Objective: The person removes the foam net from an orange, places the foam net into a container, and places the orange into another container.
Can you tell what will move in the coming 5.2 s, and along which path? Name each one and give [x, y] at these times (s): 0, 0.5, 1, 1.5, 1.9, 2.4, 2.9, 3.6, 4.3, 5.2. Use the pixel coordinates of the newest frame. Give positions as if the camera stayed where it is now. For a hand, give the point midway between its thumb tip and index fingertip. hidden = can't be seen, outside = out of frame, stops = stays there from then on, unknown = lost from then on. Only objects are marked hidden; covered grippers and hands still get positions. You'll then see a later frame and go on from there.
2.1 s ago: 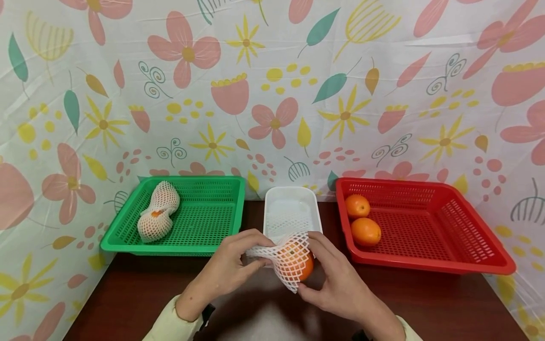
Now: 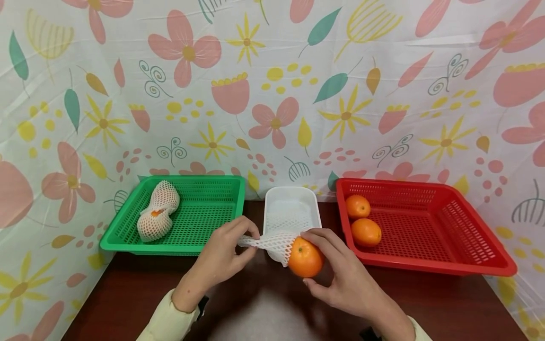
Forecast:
orange: [305, 258] [315, 251] [332, 239] [348, 227] [354, 220] [363, 207] [373, 197] [386, 195] [386, 197] [385, 206]
white foam net: [272, 244] [275, 234] [275, 221] [278, 207] [284, 200] [288, 197] [292, 196] [296, 200] [295, 202] [293, 205]
left hand: [264, 242] [264, 233] [264, 220] [267, 208] [274, 200] [280, 195] [287, 194] [293, 198] [292, 203] [289, 208]
right hand: [312, 259] [322, 254] [339, 242] [354, 229] [360, 222] [370, 209] [379, 200] [389, 195] [391, 194] [391, 207]

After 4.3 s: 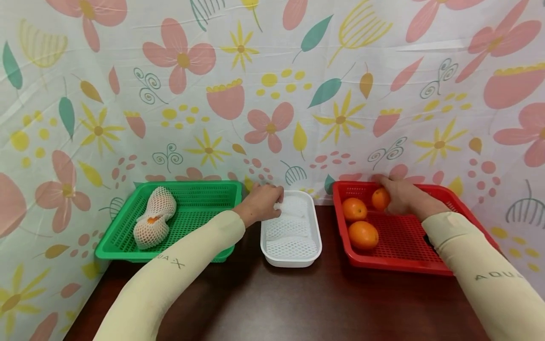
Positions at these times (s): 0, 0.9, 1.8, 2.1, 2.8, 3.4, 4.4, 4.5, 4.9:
orange: [381, 199] [382, 208] [378, 212] [378, 212] [380, 215] stops
left hand: [288, 207] [286, 212] [284, 212] [282, 211] [276, 208] [273, 204] [262, 194] [260, 196] [250, 205]
right hand: [387, 196] [387, 209] [384, 211] [384, 212] [386, 210] [386, 196] [383, 197] [381, 199] [368, 216]

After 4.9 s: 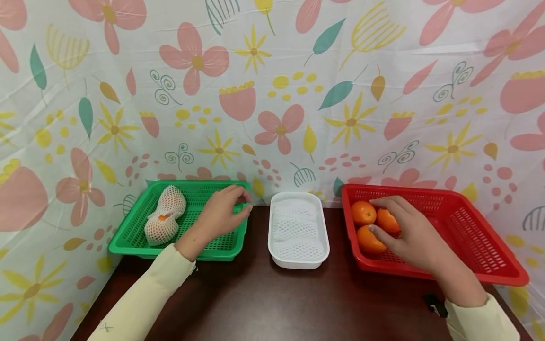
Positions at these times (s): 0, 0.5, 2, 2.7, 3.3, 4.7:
orange: [162, 227] [162, 227] [163, 227] [163, 227] [165, 226] [176, 226]
white foam net: [162, 230] [162, 230] [167, 228] [167, 228] [169, 226] [180, 226]
left hand: [259, 205] [233, 211] [171, 215] [170, 225] [174, 222] [186, 215]
right hand: [377, 219] [363, 244] [345, 276] [343, 278] stops

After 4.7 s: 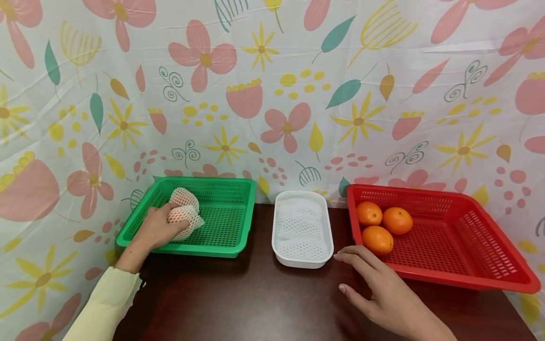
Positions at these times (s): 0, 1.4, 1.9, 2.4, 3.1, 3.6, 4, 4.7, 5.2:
orange: [181, 222] [210, 216] [226, 224] [247, 241] [266, 267] [274, 265] [282, 268] [290, 270] [296, 275]
white foam net: [185, 223] [212, 216] [229, 224] [248, 242] [270, 268] [279, 267] [288, 271] [294, 274] [296, 279]
left hand: [191, 212] [211, 204] [229, 215] [254, 232] [278, 258] [288, 260] [298, 264] [304, 268] [305, 278]
right hand: [345, 275] [344, 275] [343, 273] [340, 271] [333, 265] [324, 275] [320, 275] [309, 281] [306, 286]

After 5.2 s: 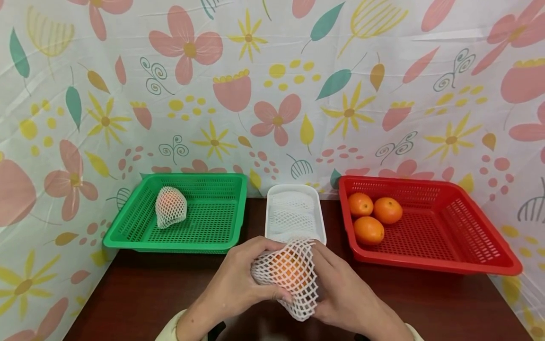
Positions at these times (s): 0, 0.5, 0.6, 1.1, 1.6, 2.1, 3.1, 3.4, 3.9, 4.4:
orange: [290, 271] [296, 272] [297, 272] [303, 271] [311, 267] [330, 254] [361, 237] [372, 233] [392, 226] [402, 218]
white foam net: [290, 275] [294, 276] [294, 276] [295, 273] [290, 260] [282, 246] [284, 233] [288, 231] [292, 229] [297, 231]
left hand: [299, 273] [295, 272] [294, 272] [288, 268] [275, 259] [269, 249] [277, 238] [281, 236] [286, 230] [294, 226]
right hand: [300, 281] [302, 284] [303, 285] [311, 284] [319, 270] [335, 258] [365, 239] [376, 236] [396, 229] [407, 221]

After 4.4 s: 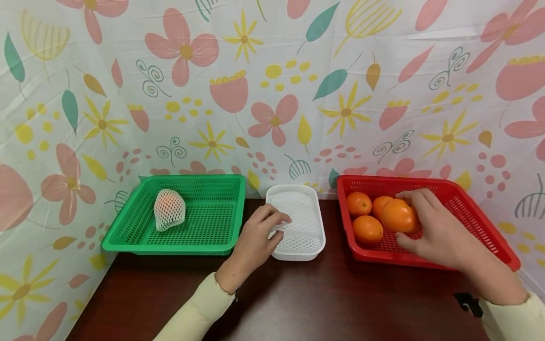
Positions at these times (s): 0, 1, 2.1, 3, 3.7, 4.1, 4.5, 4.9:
orange: [400, 216] [405, 212] [396, 226] [393, 231] [393, 232] stops
left hand: [293, 226] [297, 226] [301, 238] [301, 237] [300, 237] [299, 238] [296, 236] [290, 231]
right hand: [405, 219] [406, 216] [401, 225] [396, 229] [394, 228] [396, 230] [398, 228] [400, 223]

